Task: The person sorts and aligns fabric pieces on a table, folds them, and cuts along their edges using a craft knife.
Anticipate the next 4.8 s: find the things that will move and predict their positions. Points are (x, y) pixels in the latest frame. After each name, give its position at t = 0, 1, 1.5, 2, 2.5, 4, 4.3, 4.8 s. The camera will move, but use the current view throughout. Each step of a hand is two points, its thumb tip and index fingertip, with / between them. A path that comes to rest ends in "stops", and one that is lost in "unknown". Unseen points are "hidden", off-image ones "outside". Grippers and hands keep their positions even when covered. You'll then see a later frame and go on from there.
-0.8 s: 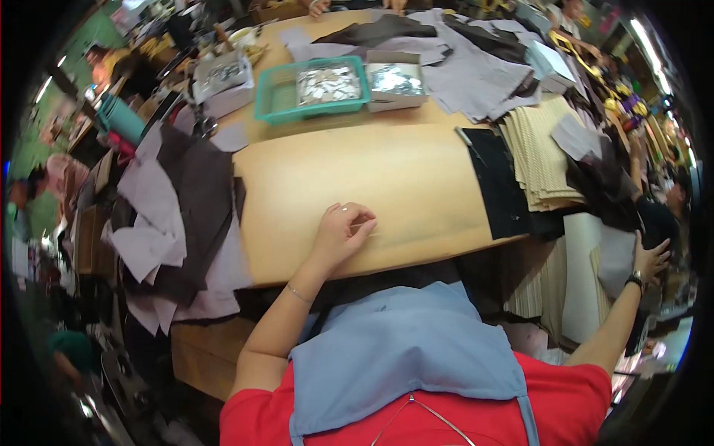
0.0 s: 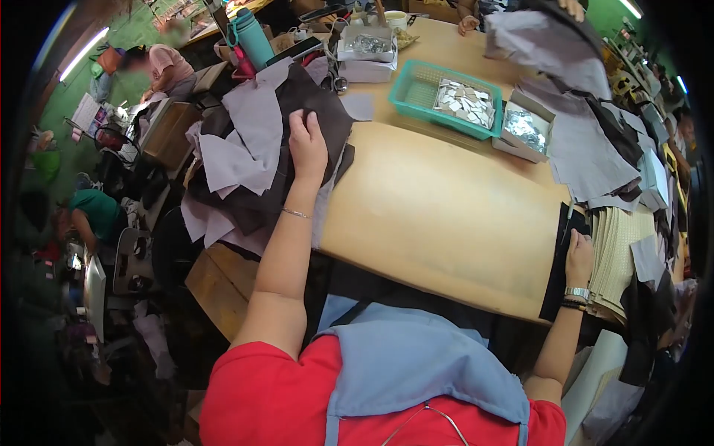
dark brown fabric piece with lavender lining: (312, 132) (387, 156) (374, 125) (413, 220) (459, 229) (474, 226) (433, 225) (460, 216)
slim grey-blue craft knife: (570, 210) (563, 213) (560, 215) (530, 227) (580, 243) (596, 260) (589, 281) (603, 279)
large lavender fabric piece: (240, 229) (240, 229) (240, 229) (302, 141) (302, 156) (329, 185) stops
left hand: (317, 116)/(312, 114) (393, 153)/(354, 107) (342, 70)/(339, 66) (458, 233)/(473, 203) (388, 231)/(374, 161) (403, 159)/(392, 152) (295, 109)/(289, 96) (438, 259)/(441, 256)
right hand: (571, 235)/(574, 231) (560, 221)/(565, 228) (553, 233)/(556, 237) (507, 214)/(509, 202) (568, 224)/(575, 219) (583, 240)/(589, 233) (563, 260)/(569, 257) (592, 258)/(592, 253)

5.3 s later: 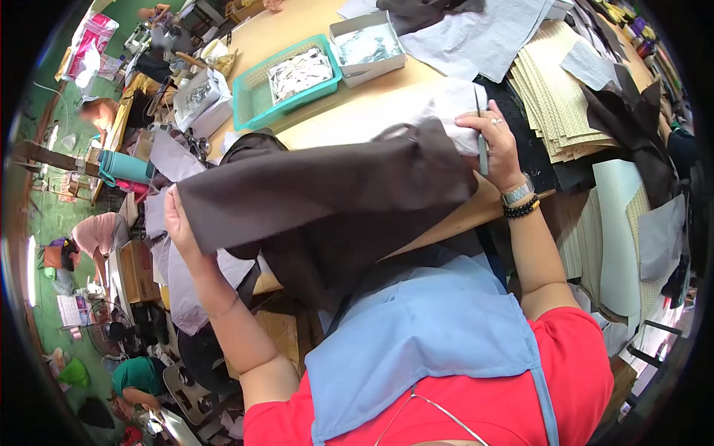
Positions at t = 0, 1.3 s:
dark brown fabric piece with lavender lining: (335, 203) (280, 218)
slim grey-blue craft knife: (482, 143) (413, 100)
left hand: (177, 190)/(189, 184) (200, 203)/(185, 183)
right hand: (458, 145)/(463, 122) (399, 92)/(393, 85)

